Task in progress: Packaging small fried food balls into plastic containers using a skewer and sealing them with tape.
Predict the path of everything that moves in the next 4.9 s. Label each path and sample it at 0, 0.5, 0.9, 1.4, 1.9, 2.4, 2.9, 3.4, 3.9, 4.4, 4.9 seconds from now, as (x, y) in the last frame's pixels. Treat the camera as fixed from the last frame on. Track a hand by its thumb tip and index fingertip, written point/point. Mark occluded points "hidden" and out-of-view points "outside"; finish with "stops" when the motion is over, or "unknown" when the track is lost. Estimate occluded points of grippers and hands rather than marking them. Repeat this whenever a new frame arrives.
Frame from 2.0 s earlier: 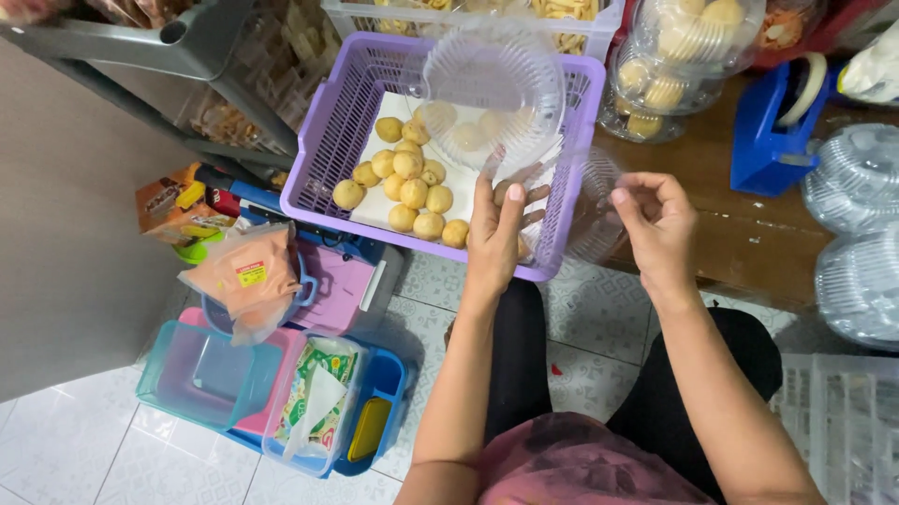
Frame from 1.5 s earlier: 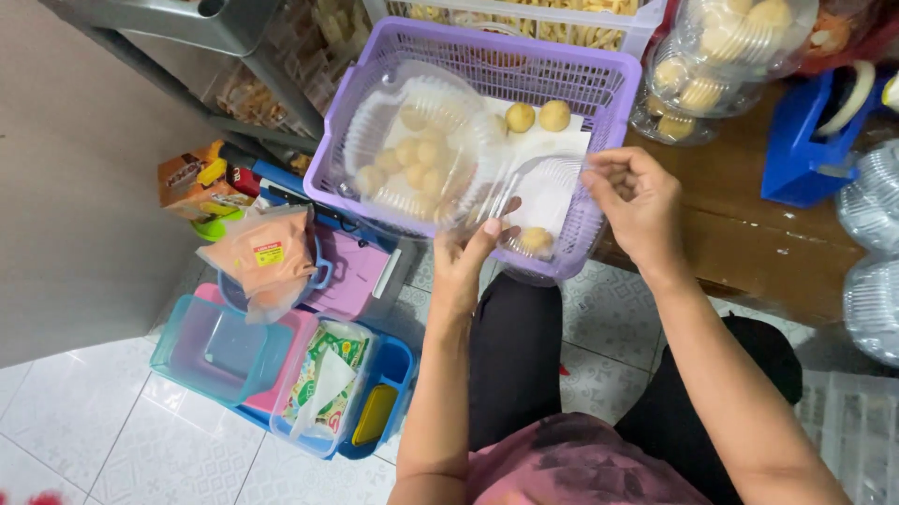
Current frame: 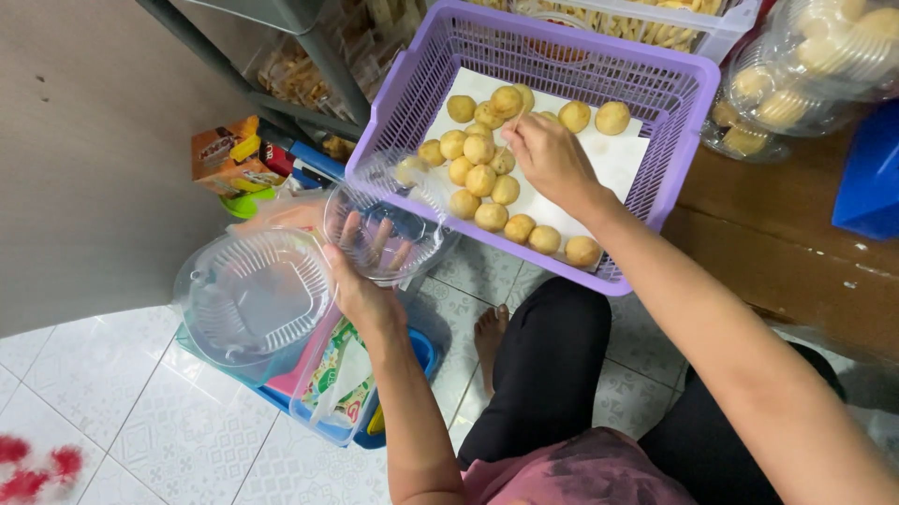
clear plastic clamshell container: (323, 258) (332, 253) (331, 251) (358, 221) (342, 229) (338, 237) (341, 235) (363, 225) (332, 250) stops
thin wooden skewer: (511, 128) (515, 105) (528, 114) (545, 118) (559, 123) (531, 126) (582, 126) (530, 152) (572, 125) (516, 151) (565, 135)
golden fried ball: (479, 147) (479, 147) (480, 152) (453, 144) (431, 178) (419, 174) (422, 177) (437, 159) (385, 178) (403, 175) (403, 173)
golden fried ball: (501, 160) (501, 160) (501, 160) (501, 160) (501, 160) (501, 160) (502, 143) (437, 195) (396, 211) (404, 211) (404, 210)
golden fried ball: (480, 180) (480, 180) (480, 180) (480, 180) (480, 180) (480, 180) (480, 180) (480, 180) (480, 180) (483, 186) (485, 150)
left hand: (324, 247)/(330, 219) (337, 242)/(339, 218) (336, 240)/(336, 218) (362, 213)/(363, 193) (345, 224)/(349, 203) (341, 230)/(343, 210) (347, 230)/(348, 210) (361, 221)/(362, 204) (334, 241)/(331, 222) stops
right hand: (504, 132)/(509, 139) (512, 106)/(509, 112) (514, 116)/(507, 127) (556, 105)/(536, 113) (592, 102)/(568, 114) (526, 127)/(523, 138) (595, 117)/(574, 124) (541, 138)/(519, 151) (585, 110)/(564, 127) (509, 150)/(507, 160) (582, 125)/(564, 129)

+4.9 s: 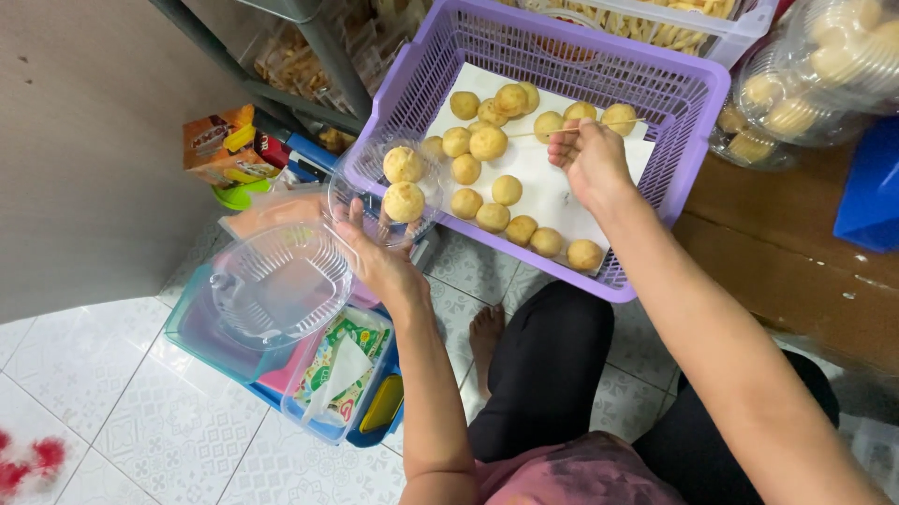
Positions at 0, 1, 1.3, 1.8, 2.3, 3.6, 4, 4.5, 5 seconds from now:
clear plastic clamshell container: (334, 238) (398, 212) (353, 221) (366, 225) (513, 239) (795, 256) (778, 260) (759, 263) (751, 261)
thin wooden skewer: (570, 130) (569, 78) (547, 111) (513, 149) hidden (514, 158) stops
golden fried ball: (403, 164) (502, 192) (452, 181) (473, 194) (652, 261) (790, 268) (786, 265) (773, 259) (773, 259)
golden fried ball: (403, 202) (474, 223) (431, 219) (447, 231) (601, 291) (774, 300) (758, 294) (746, 288) (746, 288)
golden fried ball: (487, 143) (471, 168) (403, 182) (426, 191) (598, 231) (752, 270) (749, 259) (738, 254) (738, 254)
left hand: (336, 231)/(334, 215) (402, 205)/(421, 182) (357, 213)/(373, 190) (365, 222)/(385, 196) (515, 239)/(535, 204) (781, 214)/(787, 210) (723, 265)/(750, 255) (707, 272)/(701, 257) (709, 271)/(689, 264)
right hand: (587, 121)/(569, 124) (584, 56)/(565, 73) (545, 109)/(535, 125) (515, 167)/(520, 155) (742, 196)/(661, 190) (795, 302)/(793, 292) (800, 302)/(794, 292) (793, 304)/(799, 298) (767, 304)/(786, 296)

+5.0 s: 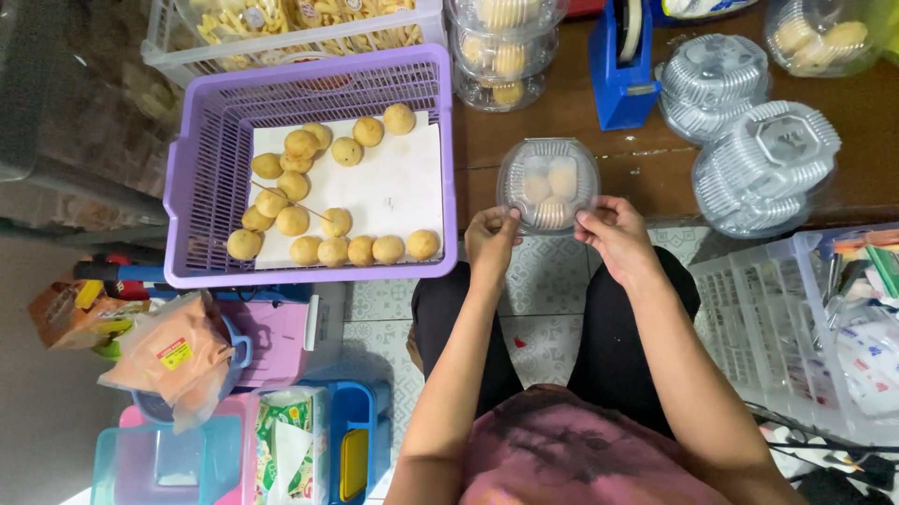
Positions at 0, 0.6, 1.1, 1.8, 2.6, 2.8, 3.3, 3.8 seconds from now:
right hand: (579, 212)/(594, 199) (581, 206)/(595, 193) (645, 143)/(656, 134) (645, 77)/(637, 80) (636, 73)/(635, 78) (641, 69)/(640, 78) (643, 92)/(641, 98) (642, 98)/(637, 116)

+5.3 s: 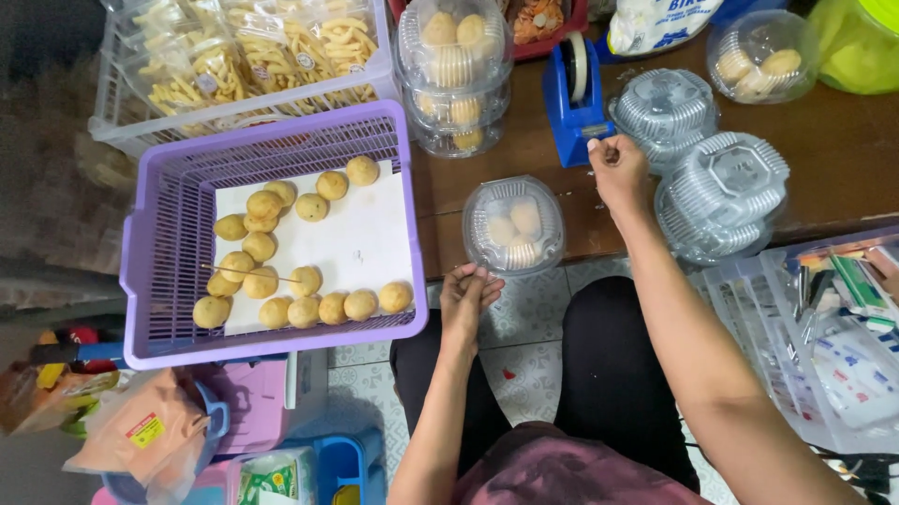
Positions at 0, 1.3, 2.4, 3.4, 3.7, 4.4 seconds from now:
strip of clear tape: (590, 139) (521, 271) stops
left hand: (484, 269)/(475, 267) (511, 268)/(516, 271) stops
right hand: (593, 145)/(597, 154) (527, 278)/(537, 264) (525, 270)/(546, 273) (523, 268)/(552, 264) (527, 279)/(551, 265) (527, 270)/(558, 265)

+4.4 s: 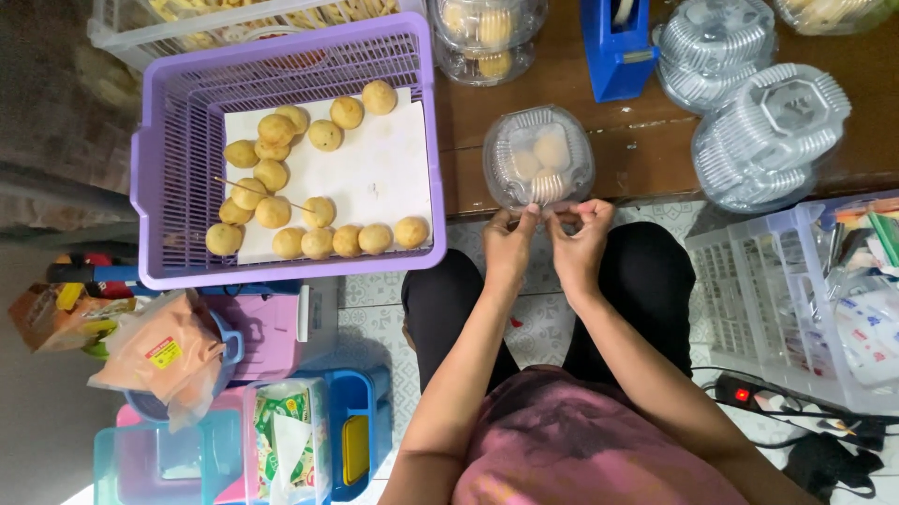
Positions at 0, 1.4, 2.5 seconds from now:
left hand: (534, 203)/(536, 209) (535, 205)/(535, 212) (498, 169)/(484, 169)
right hand: (548, 211)/(582, 206) (547, 203)/(574, 206) (575, 149)/(590, 141)

